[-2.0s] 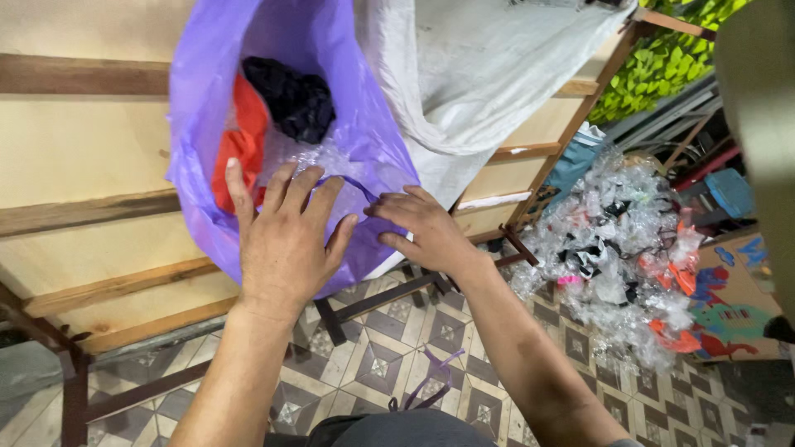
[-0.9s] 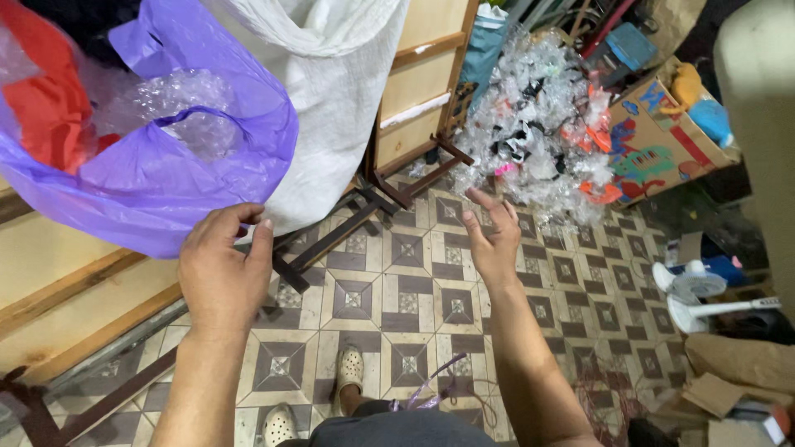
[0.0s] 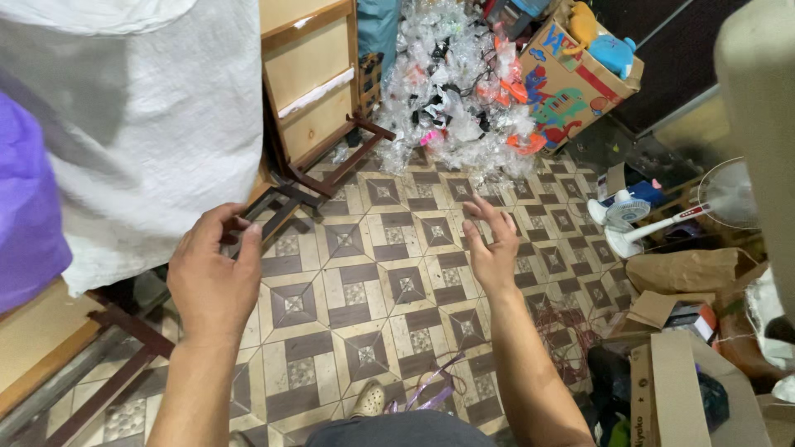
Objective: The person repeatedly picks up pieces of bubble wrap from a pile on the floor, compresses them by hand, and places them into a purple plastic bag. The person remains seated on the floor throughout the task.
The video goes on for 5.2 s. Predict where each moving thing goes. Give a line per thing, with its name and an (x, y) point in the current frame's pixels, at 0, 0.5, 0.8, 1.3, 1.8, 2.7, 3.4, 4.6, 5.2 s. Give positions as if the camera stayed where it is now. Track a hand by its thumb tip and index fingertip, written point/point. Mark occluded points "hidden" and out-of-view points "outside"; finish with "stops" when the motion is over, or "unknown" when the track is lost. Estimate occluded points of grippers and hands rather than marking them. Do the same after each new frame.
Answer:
left hand: (253, 226)/(242, 210) (409, 202)/(399, 191) (447, 173)/(442, 167) (478, 115)/(474, 111) (491, 96)/(489, 94) (563, 84)/(561, 82) (561, 51)/(560, 49) (588, 50)/(583, 46) (589, 43)/(586, 40)
right hand: (464, 224)/(473, 199) (554, 214)/(560, 195) (579, 208)/(595, 188) (582, 173)/(586, 163) (580, 151)/(580, 144) (628, 123)/(629, 117) (621, 88)/(620, 84) (631, 66)/(630, 61) (624, 60)/(624, 54)

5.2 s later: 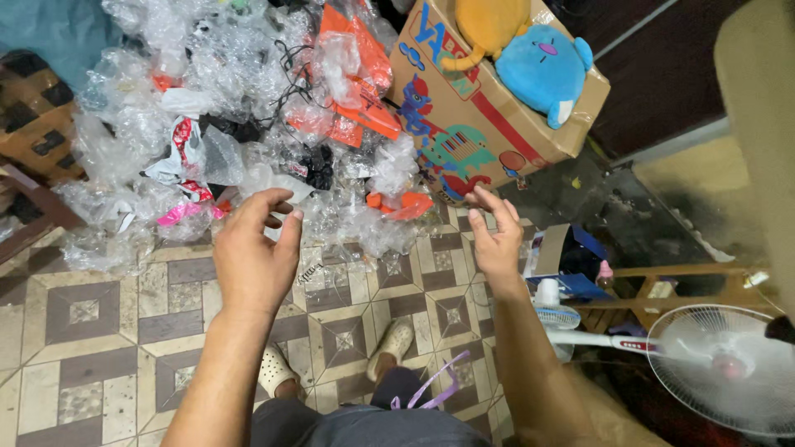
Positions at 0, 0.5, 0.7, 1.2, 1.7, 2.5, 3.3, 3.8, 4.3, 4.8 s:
clear plastic wrapper with white strip: (317, 272) (317, 272) (317, 272) (317, 272) (317, 272) (352, 239) (330, 213) (325, 213) (289, 219) (326, 215)
left hand: (295, 214)/(287, 199) (339, 222)/(323, 203) (344, 234)/(330, 219) (319, 246)/(304, 235) (312, 241)/(308, 237) (329, 239)/(313, 227) (326, 232)/(323, 211) (321, 232)/(320, 208) (283, 234)/(267, 220) (333, 232)/(308, 205)
right hand: (473, 212)/(477, 192) (462, 183)/(465, 160) (447, 183)/(444, 170) (386, 214)/(381, 202) (360, 243)/(342, 253) (350, 250)/(349, 255) (336, 229)/(326, 196) (327, 237)/(336, 209) (340, 241)/(318, 206) (327, 230)/(321, 221)

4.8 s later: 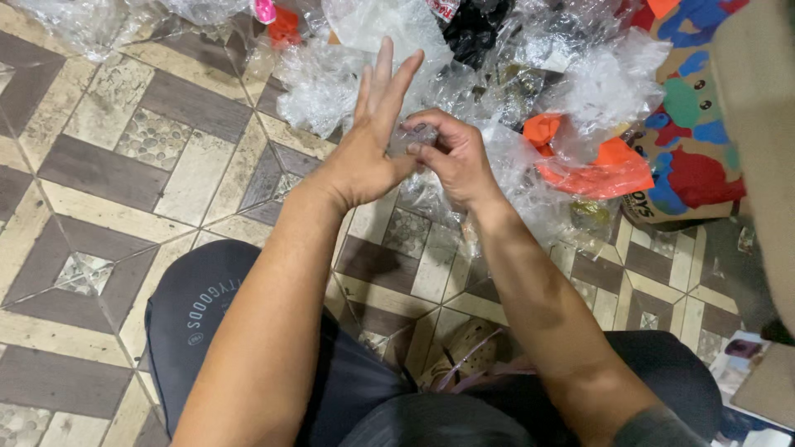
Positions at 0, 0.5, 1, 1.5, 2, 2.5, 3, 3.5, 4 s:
clear plastic wrapper with white strip: (414, 139) (388, 119) (449, 134) hidden hidden hidden hidden hidden hidden
clear bubble wrap piece: (519, 186) (519, 186) (508, 190) (598, 175) hidden hidden hidden hidden hidden
left hand: (419, 157)/(405, 46) (398, 161)/(390, 86) (397, 175)/(412, 119) (431, 211)/(412, 88) (767, 351)/(712, 274) unknown
right hand: (407, 150)/(406, 124) (432, 204)/(442, 153) (440, 214)/(434, 202) (552, 175)/(541, 162) outside unknown

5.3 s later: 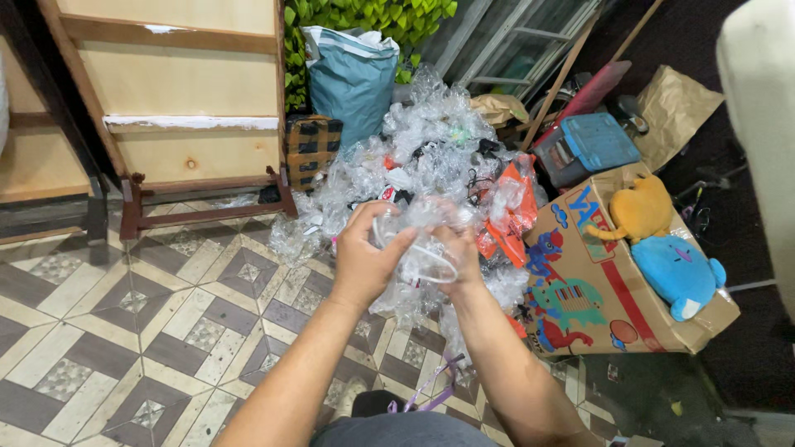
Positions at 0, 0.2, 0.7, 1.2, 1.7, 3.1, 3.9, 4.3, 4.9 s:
clear plastic wrapper with white strip: (395, 242) (359, 225) (352, 202) (301, 164) (200, 145) outside outside outside outside
clear bubble wrap piece: (425, 248) (454, 199) (378, 186) (323, 181) (226, 152) (170, 79) outside outside outside
left hand: (411, 233)/(396, 214) (371, 233)/(372, 203) (353, 203)/(348, 163) (296, 187)/(300, 126) (194, 146)/(209, 109) outside outside outside outside
right hand: (433, 221)/(433, 202) (443, 198)/(452, 172) (375, 234)/(376, 164) (338, 187)/(333, 154) (233, 174)/(238, 110) (178, 92)/(216, 17) (43, 53)/outside outside outside

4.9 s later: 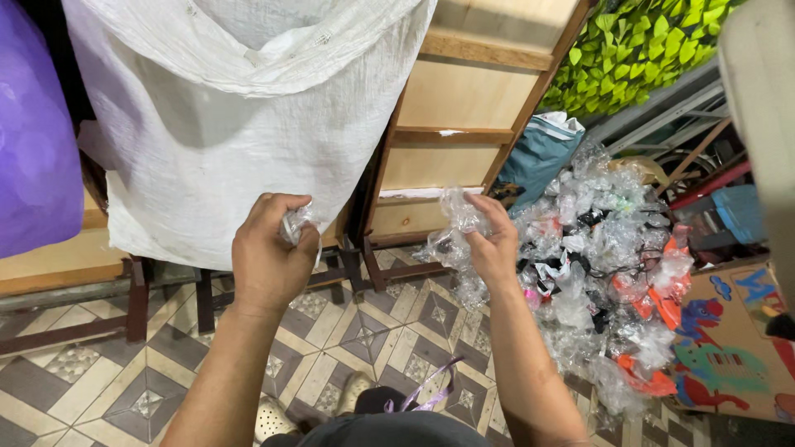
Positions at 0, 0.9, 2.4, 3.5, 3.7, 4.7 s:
clear plastic wrapper with white strip: (297, 225) (172, 165) outside outside stops
clear bubble wrap piece: (457, 236) (381, 185) outside outside outside hidden
purple plastic bag: (35, 137) (35, 137) outside outside outside outside
left hand: (310, 225)/(304, 194) (209, 186)/(161, 112) outside outside outside outside
right hand: (470, 232)/(481, 184) (418, 201)/(451, 140) (71, 150)/(37, 126) (39, 106)/(10, 27) outside (10, 153)/(13, 144)

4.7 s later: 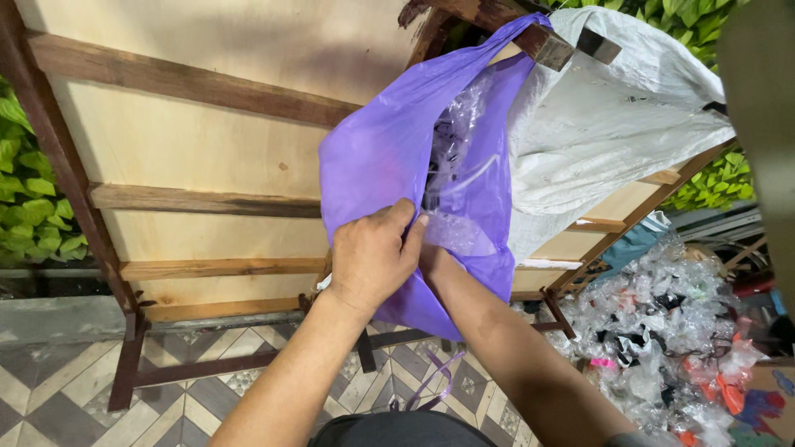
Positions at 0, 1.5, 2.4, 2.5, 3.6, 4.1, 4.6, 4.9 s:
purple plastic bag: (420, 186) (499, 250) (499, 250) (499, 250) hidden hidden hidden hidden
left hand: (422, 217)/(404, 223) (486, 309)/(497, 272) (469, 360)/(471, 346) (479, 365)/(482, 345) outside (712, 434)/(715, 421) (740, 402)/(743, 383) (765, 413)/(765, 399)
right hand: (382, 225)/(376, 216) (538, 303)/(555, 276) (584, 430)/(612, 414) (595, 440)/(622, 422) outside outside outside outside

